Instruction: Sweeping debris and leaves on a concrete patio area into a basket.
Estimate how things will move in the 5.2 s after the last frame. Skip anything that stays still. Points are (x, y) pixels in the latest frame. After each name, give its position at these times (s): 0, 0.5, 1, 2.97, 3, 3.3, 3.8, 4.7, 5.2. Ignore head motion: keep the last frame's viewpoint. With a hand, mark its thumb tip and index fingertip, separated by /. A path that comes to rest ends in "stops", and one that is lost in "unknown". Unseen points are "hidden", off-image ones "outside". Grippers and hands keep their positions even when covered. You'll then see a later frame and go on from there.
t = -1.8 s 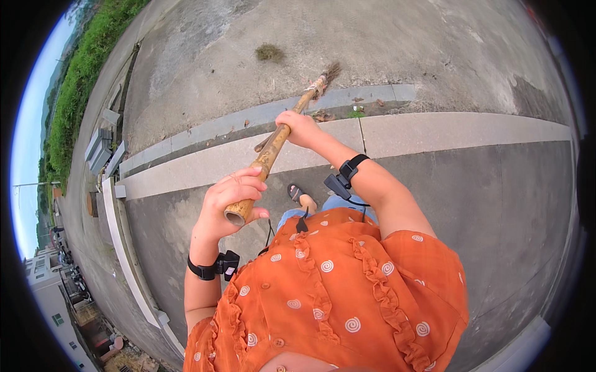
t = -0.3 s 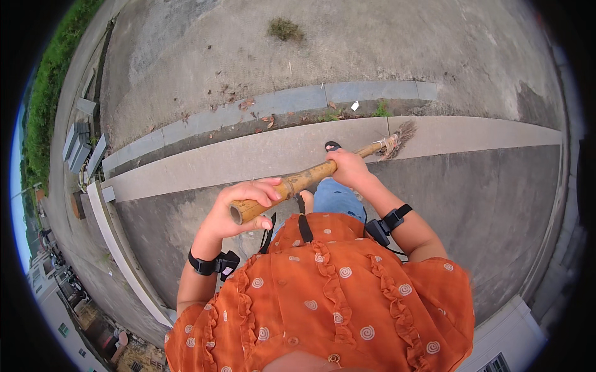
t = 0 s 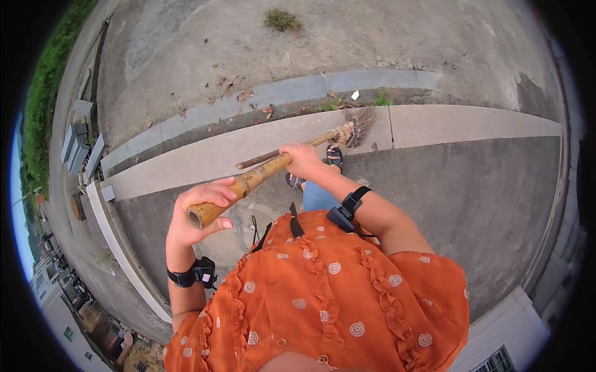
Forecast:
bamboo broom: (291, 156) (312, 42) (421, 10) outside outside outside outside outside outside
dry brown leaves: (255, 103) (255, 103) (255, 103) (255, 103) (255, 103) (255, 103) outside (239, 106) (239, 106)
left hand: (230, 227)/(220, 207) (270, 120)/(266, 91) outside outside outside outside outside outside outside
right hand: (280, 156)/(274, 149) (293, 67)/(292, 59) (390, 15)/(393, 11) outside outside outside unknown

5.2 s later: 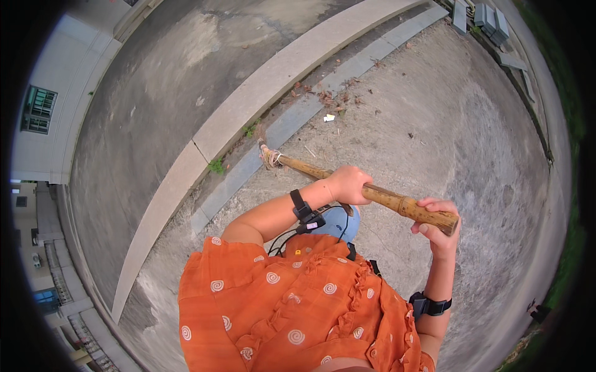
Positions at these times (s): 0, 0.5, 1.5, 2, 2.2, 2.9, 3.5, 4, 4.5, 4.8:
bamboo broom: (335, 179) (364, 112) (459, 32) outside outside (459, 52) (439, 29) (440, 55) (449, 26) (449, 39)
dry brown leaves: (331, 99) (331, 99) (331, 99) (331, 99) (331, 99) (331, 99) (331, 99) (402, 28) (309, 181) (309, 181)
left hand: (368, 200)/(363, 191) (381, 126)/(375, 121) (466, 28)/(439, 6) outside outside (500, 48)/(499, 53) (485, 30)/(481, 33) (507, 44)/(508, 54) (472, 21)/(465, 20) (480, 32)/(476, 34)
right hand: (420, 229)/(430, 209) (425, 114)/(425, 103) (438, 40)/(426, 27) (435, 33)/(423, 19) (440, 30)/(429, 20) (452, 79)/(443, 79) (431, 51)/(423, 51) (435, 89)/(434, 91) (445, 43)/(438, 42) (442, 59)/(437, 58)

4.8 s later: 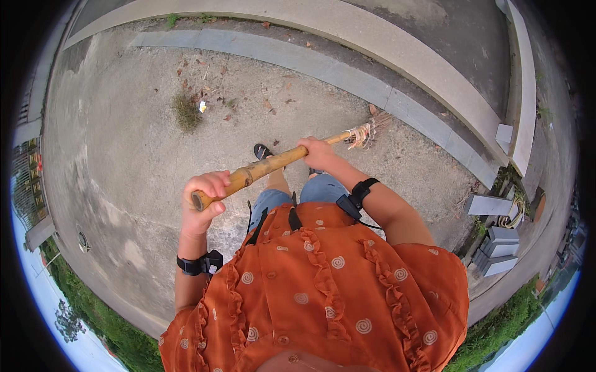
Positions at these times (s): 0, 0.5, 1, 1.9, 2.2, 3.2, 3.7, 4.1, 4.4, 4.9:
bamboo broom: (296, 153) (199, 180) (184, 146) (221, 46) (142, 57) (112, 56) (100, 37) (125, 48) (118, 47) (147, 40)
small white and yellow wrapper: (203, 106) (203, 106) (203, 106) (203, 106) (203, 106) (203, 106) (203, 106) (203, 106) (175, 96) (172, 99)
dry brown leaves: (207, 90) (207, 90) (207, 90) (207, 90) (207, 90) (207, 90) (207, 90) (207, 90) (177, 106) (192, 108)
left hand: (227, 208)/(212, 195) (189, 347)/(167, 332) (134, 234)/(127, 231) (151, 53)/(142, 55) (89, 84)/(80, 100) (72, 81)/(69, 93) (74, 21)/(66, 35) (102, 22)/(96, 34) unknown
right hand: (302, 156)/(299, 148) (212, 195)/(202, 194) (210, 151)/(202, 150) (260, 65)/(255, 58) (170, 77)/(161, 80) (146, 59)/(140, 64) (129, 44)/(125, 51) (157, 58)/(154, 63) (159, 55)/(156, 62) (187, 56)/(185, 64)

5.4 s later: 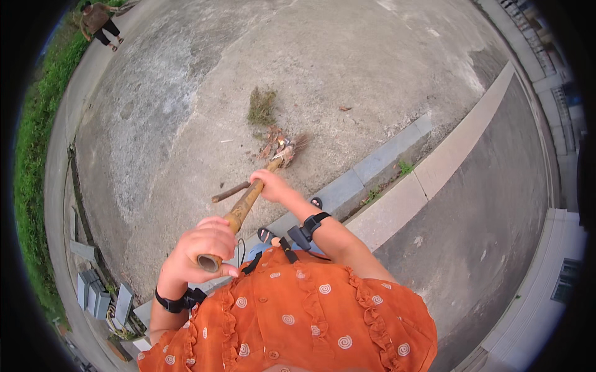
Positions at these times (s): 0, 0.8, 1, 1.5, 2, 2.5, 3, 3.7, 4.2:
bamboo broom: (259, 184) (338, 145) (335, 122) (378, 106) (361, 84) (321, 104) (292, 44) (264, 30) (255, 110)
left hand: (234, 297)/(220, 280) (344, 164)/(329, 148) (364, 136)/(342, 109) (377, 91)/(367, 83) (435, 81)/(413, 73) (376, 94)/(359, 91) (305, 29)/(295, 26) (241, 22)/(247, 12) (163, 68)/(163, 72)
right hand: (247, 202)/(240, 197) (314, 158)/(312, 151) (312, 136)/(308, 130) (360, 126)/(357, 123) (344, 116)/(336, 114) (312, 134)/(304, 135) (294, 66)/(286, 60) (265, 30)/(262, 37) (256, 135)/(262, 135)

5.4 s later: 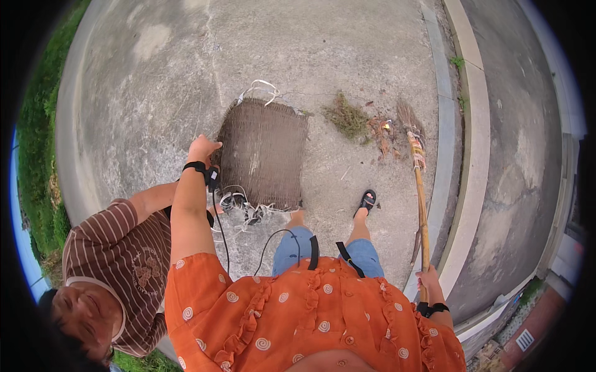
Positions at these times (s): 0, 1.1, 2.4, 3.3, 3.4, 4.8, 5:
bamboo broom: (422, 205) (374, 204) (320, 227) (383, 190) (366, 185) (332, 236) (324, 244)
woven basket with rope handles: (264, 155) (300, 146) (288, 144) (290, 158) (279, 147) (284, 168) (283, 166)
clump of green weeds: (347, 117) (351, 123) (313, 137) (290, 149) (279, 138) (281, 165) (278, 163)
small white and yellow wrapper: (386, 125) hidden hidden (309, 156) (298, 144) (303, 166) (302, 166)
dry brown leaves: (383, 134) (392, 149) hidden (318, 165) (309, 153) (308, 174) (310, 172)
left hand: (216, 154)/(200, 148) (270, 154)/(259, 155) (264, 150)/(257, 151) (260, 164)/(258, 166) (258, 165)/(257, 164) (262, 178)/(256, 181) (261, 176)/(259, 181)
right hand: (420, 274)/(424, 267) (363, 305)/(370, 300) (319, 333)/(324, 326) (367, 248)/(374, 242) (360, 272)/(368, 265) (341, 339)/(348, 330) (334, 358)/(343, 348)

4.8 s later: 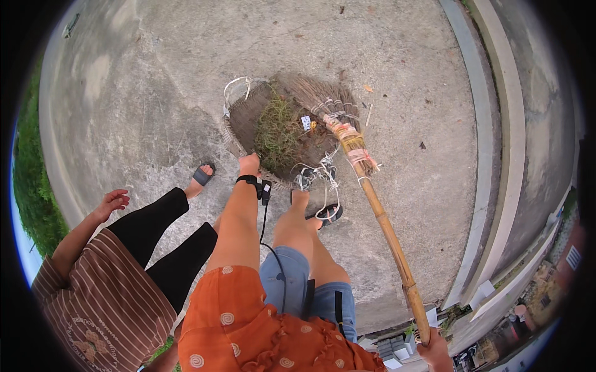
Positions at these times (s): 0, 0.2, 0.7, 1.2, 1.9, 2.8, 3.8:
bamboo broom: (375, 205) (368, 220) (430, 99) (372, 209) (434, 102) (432, 168) (445, 214)
woven basket with rope handles: (279, 132) (275, 129) (272, 134) (266, 136) (274, 134) (277, 131) (237, 151)
clump of green weeds: (277, 130) (270, 129) (273, 130) (267, 138) (277, 130) (289, 132) (252, 144)
small white and yellow wrapper: (306, 122) (305, 122) (300, 121) (300, 119) (301, 117) (318, 118) (290, 107)
dry brown leaves: (317, 130) (318, 127) (322, 118) (323, 117) (324, 115) (326, 123) (295, 123)
left hand: (258, 156)/(253, 162) (253, 154)/(254, 161) (253, 158)/(254, 165) (253, 163)/(249, 165) (253, 158)/(252, 165) (254, 163)/(249, 169) (214, 215)/(224, 213)
right hand: (420, 347)/(428, 331) outside/(424, 357) (451, 192)/(456, 176) (442, 344)/(449, 328) (446, 199)/(452, 188) (450, 325)/(460, 310) (456, 321)/(464, 308)

